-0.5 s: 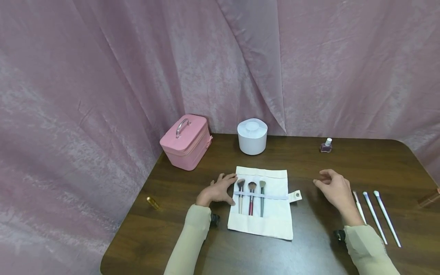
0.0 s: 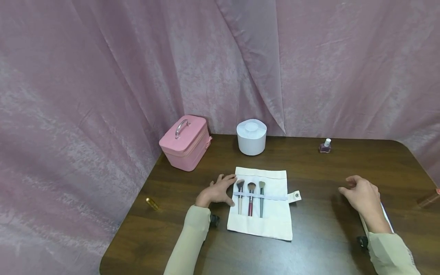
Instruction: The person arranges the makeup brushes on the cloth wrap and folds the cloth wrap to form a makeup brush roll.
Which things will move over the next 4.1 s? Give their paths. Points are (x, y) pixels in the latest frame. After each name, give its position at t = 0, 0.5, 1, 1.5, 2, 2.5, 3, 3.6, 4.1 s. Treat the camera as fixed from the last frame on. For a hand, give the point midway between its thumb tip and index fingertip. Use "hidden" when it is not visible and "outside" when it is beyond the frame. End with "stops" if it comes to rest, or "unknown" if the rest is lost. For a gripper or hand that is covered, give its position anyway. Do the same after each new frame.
slim cream makeup brush: (364, 222) (364, 222) (360, 215) (352, 205) (337, 190) (321, 173) (307, 165) (292, 166) (277, 168)
right hand: (340, 184) (350, 194) (355, 200) (342, 187) (332, 174) (319, 162) (307, 156) (292, 154) (277, 157)

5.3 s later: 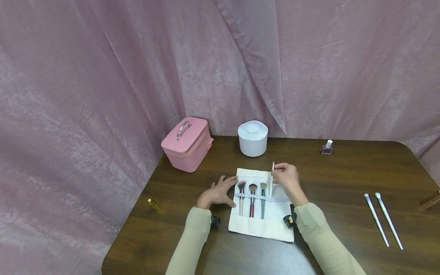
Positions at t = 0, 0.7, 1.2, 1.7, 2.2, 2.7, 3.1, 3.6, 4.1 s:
slim cream makeup brush: (272, 181) (271, 188) (271, 192) (270, 196) (271, 199) (271, 203) stops
right hand: (271, 170) (268, 177) (268, 181) (268, 185) (271, 188) (270, 193) (270, 195) (272, 180) (285, 174)

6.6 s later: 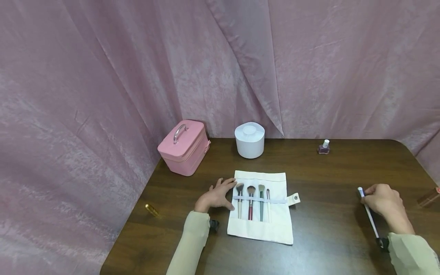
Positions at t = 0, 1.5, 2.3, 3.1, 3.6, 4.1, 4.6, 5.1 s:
slim white-lavender makeup brush: (369, 213) (322, 179) (293, 168) (274, 174) (273, 179) (273, 183) (273, 190) (274, 194)
right hand: (360, 196) (320, 166) (292, 157) (272, 163) (270, 167) (270, 171) (270, 177) (270, 178)

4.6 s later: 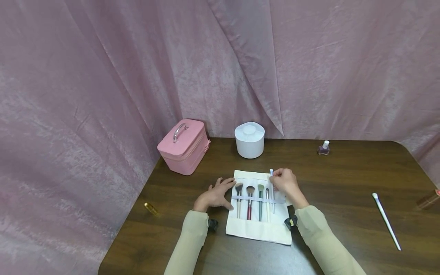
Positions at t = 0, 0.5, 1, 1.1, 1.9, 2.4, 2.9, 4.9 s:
slim white-lavender makeup brush: (272, 190) (273, 194) (274, 199) (274, 200) (275, 206) stops
right hand: (269, 177) (269, 178) (269, 182) (269, 183) (271, 191) (272, 194) (274, 175) unknown

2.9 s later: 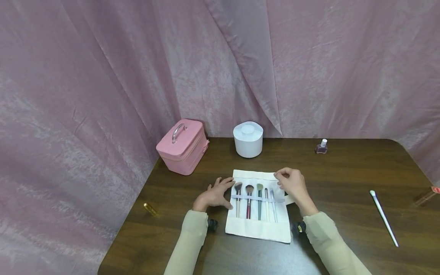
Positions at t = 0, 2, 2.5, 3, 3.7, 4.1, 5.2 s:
long white makeup brush: (384, 218) hidden hidden (370, 205) (323, 179) (305, 170) (282, 175)

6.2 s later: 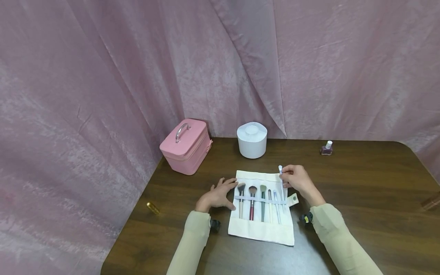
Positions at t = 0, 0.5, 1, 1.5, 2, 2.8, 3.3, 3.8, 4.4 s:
long white makeup brush: (282, 189) (283, 196) (283, 201) (284, 207) stops
right hand: (278, 175) (279, 180) (279, 183) (280, 189) (281, 193) (281, 186) (273, 181) (255, 200) (242, 231)

